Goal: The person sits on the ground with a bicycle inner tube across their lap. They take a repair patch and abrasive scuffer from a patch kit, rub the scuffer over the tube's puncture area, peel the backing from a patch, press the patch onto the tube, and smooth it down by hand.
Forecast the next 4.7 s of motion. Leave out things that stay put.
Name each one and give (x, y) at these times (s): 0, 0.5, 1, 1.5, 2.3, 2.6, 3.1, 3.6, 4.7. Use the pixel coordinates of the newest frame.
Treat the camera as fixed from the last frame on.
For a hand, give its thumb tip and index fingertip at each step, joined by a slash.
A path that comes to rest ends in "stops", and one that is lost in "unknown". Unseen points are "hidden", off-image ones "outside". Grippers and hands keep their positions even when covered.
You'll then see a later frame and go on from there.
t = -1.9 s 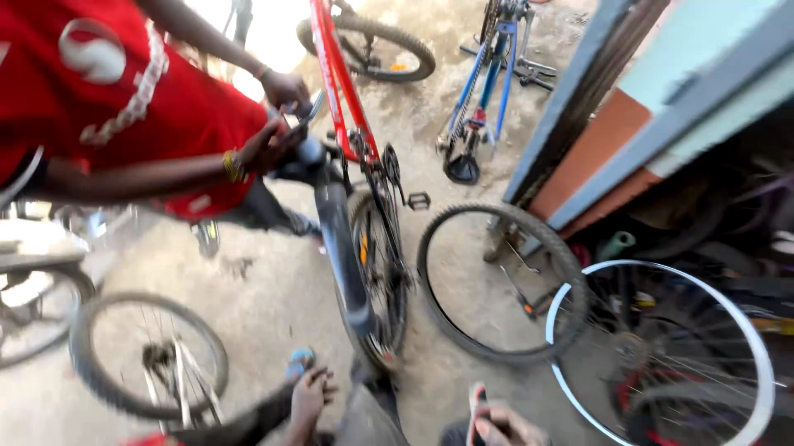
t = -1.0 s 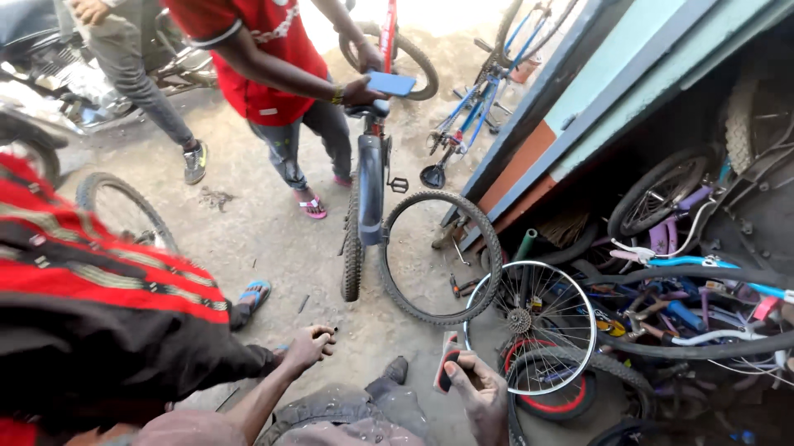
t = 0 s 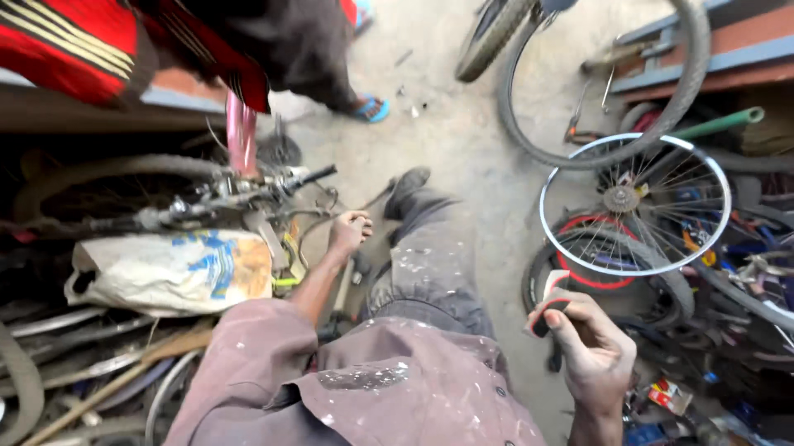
black and orange repair patch: (550, 310) (571, 313) (582, 227) (576, 228) (710, 327) outside (712, 375) (736, 443) (653, 421)
small squeezed glue tube: hidden hidden (448, 206) (514, 224) (659, 268) (681, 307) (723, 382) outside hidden
left hand: (360, 220)/(365, 215) (374, 232)/(380, 228) (438, 185)/(448, 180) (592, 197)/(600, 211) (686, 238)/(689, 229) (712, 322)/(721, 307) (686, 355)/(687, 349) (700, 442)/(667, 432) (651, 413)/(644, 399)
right hand: (550, 319)/(549, 318) (575, 323)/(572, 318) (583, 231)/(576, 230) (576, 234)/(568, 222) (705, 343)/(709, 315) (793, 415)/outside (706, 401)/(751, 380) outside (677, 429)/(680, 426)

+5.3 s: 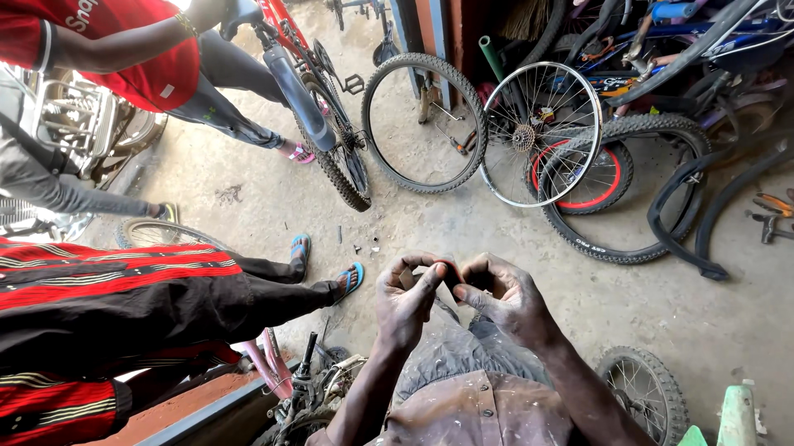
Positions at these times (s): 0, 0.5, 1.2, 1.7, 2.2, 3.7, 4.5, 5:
black and orange repair patch: (452, 278) (470, 263) (525, 275) (679, 333) outside outside outside outside
left hand: (442, 267)/(438, 262) (451, 266)/(450, 255) (492, 271)/(489, 276) (650, 307)/(640, 308) outside outside outside outside
right hand: (458, 291)/(462, 285) (483, 260)/(492, 247) (572, 283)/(561, 282) (727, 360)/(715, 345) outside outside outside outside

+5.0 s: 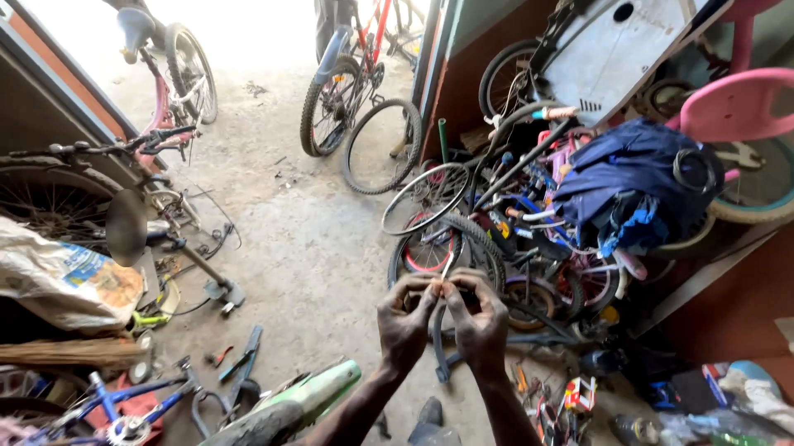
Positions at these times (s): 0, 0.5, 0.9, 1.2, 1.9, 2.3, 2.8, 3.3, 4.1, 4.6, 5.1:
black and orange repair patch: (445, 269) (434, 274) (443, 274) (445, 282) (440, 387) (464, 443) outside (507, 431) (539, 406) (537, 425) (507, 386)
black bicycle inner tube: (438, 328) (438, 328) (438, 328) (438, 328) (438, 328) (438, 328) (438, 328) (438, 328) (438, 328) (493, 324) (484, 348)
small squeezed glue tube: hidden hidden hidden hidden hidden hidden hidden outside (490, 412) stops
foil patch backing: hidden hidden hidden hidden (453, 387) outside outside hidden hidden hidden hidden
left hand: (438, 289)/(440, 287) (429, 293)/(429, 291) (435, 292)/(434, 288) (436, 294)/(435, 296) (426, 387)/(431, 386) (447, 440)/(449, 439) outside (499, 424)/(494, 428) (501, 371)/(504, 375) (480, 328)/(482, 319) (473, 355)/(478, 348)
right hand: (446, 290)/(447, 285) (434, 288)/(435, 288) (437, 292)/(441, 290) (447, 298)/(445, 298) (463, 389)/(459, 389) outside outside outside (552, 412)/(548, 408) (554, 432)/(547, 428) (516, 383)/(514, 384)

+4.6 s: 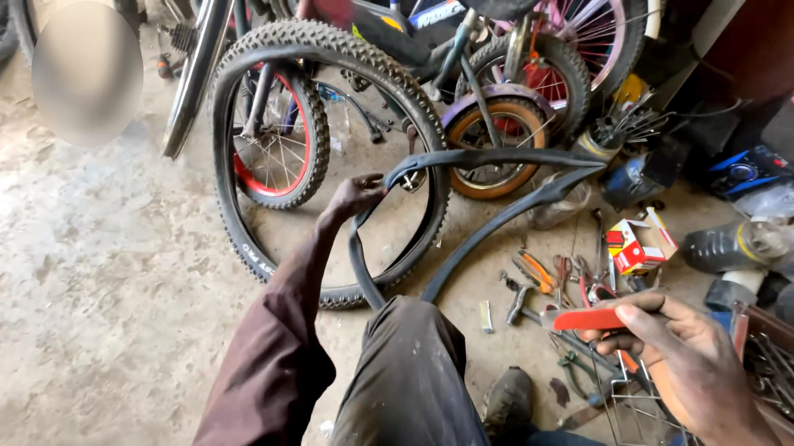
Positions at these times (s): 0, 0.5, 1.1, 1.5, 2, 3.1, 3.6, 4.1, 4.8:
black and orange repair patch: (588, 320) (476, 271) (443, 292) (444, 280) (442, 286) (423, 313) (415, 314) (408, 305) (428, 319)
black bicycle inner tube: (403, 171) (374, 233) (325, 324) (344, 308) (321, 300) (357, 309) (350, 302) (339, 294) (367, 307)
left hand: (384, 195)/(381, 177) (376, 255)/(382, 234) (397, 344)/(398, 289) (390, 351)/(393, 307) (392, 381)/(398, 348) (377, 375)/(387, 375) (389, 354)/(398, 344) (394, 367)/(399, 358) (386, 357)/(392, 354)
right hand: (639, 312)/(614, 312) (490, 253)/(487, 256) (453, 275)/(446, 276) (453, 271)/(449, 275) (452, 276)/(443, 279) (432, 297)/(430, 298) (424, 296)/(426, 298) (421, 291)/(421, 294) (450, 314)/(444, 313)

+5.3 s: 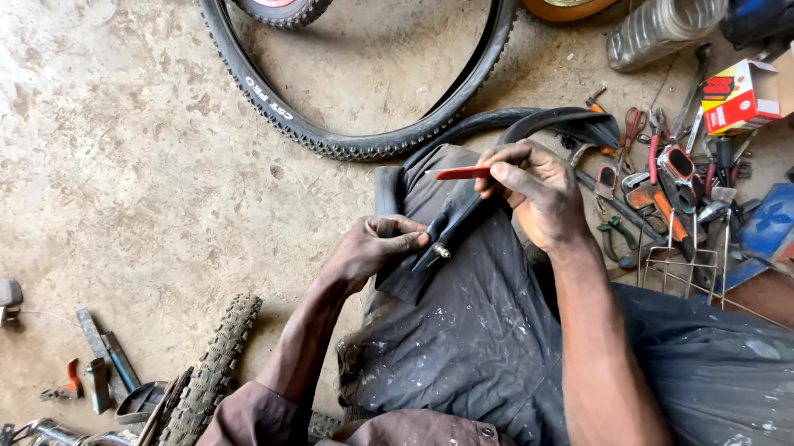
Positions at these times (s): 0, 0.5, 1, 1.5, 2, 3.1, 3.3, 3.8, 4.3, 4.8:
black and orange repair patch: (463, 173) (467, 174) (472, 187) (497, 238) (521, 279) (534, 279) (532, 278) (531, 279) (542, 276) (530, 270)
black bicycle inner tube: (449, 225) (452, 226) (452, 229) (458, 227) (499, 231) (511, 236) stops
left hand: (430, 242)/(430, 234) (435, 226)/(433, 224) (437, 233)/(433, 232) (431, 239)/(432, 238) (468, 255)/(475, 258) (483, 274)/(488, 269) stops
right hand: (497, 167)/(493, 162) (500, 177)/(494, 174) (506, 189)/(500, 186) (524, 268)/(524, 263) (514, 320)/(527, 322) (525, 311)/(544, 310) (523, 311)/(543, 310) (522, 313)/(543, 310) (538, 315)/(559, 313) (524, 305)/(546, 303)

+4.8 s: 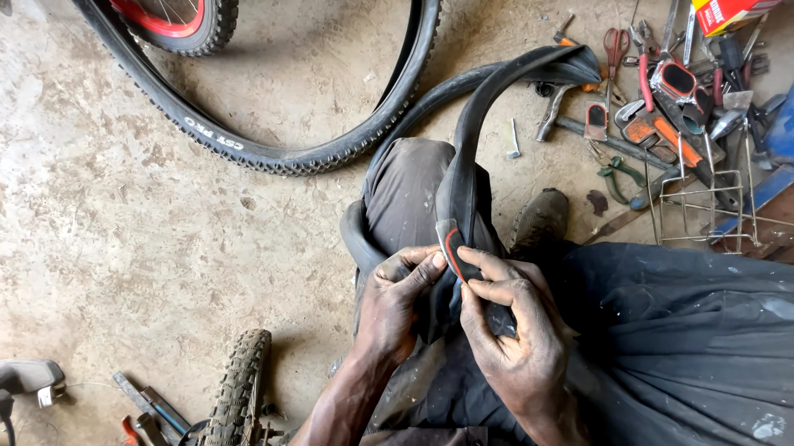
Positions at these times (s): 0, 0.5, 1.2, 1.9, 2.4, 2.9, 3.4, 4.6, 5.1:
left hand: (439, 263)/(445, 254) (439, 262)/(446, 255) (439, 260)/(446, 254) (439, 255)/(449, 253) (444, 261)/(453, 260) (437, 258)/(448, 254) (441, 256)/(452, 252) (442, 251)/(458, 244) (443, 250)/(459, 246)
right hand: (463, 290)/(475, 285) (461, 291)/(473, 286) (463, 296)/(466, 278) (466, 297)/(473, 271) (481, 283)/(482, 268) (471, 276)/(471, 259) (461, 288)/(462, 269) (464, 279)/(466, 272) (460, 284)/(458, 277)

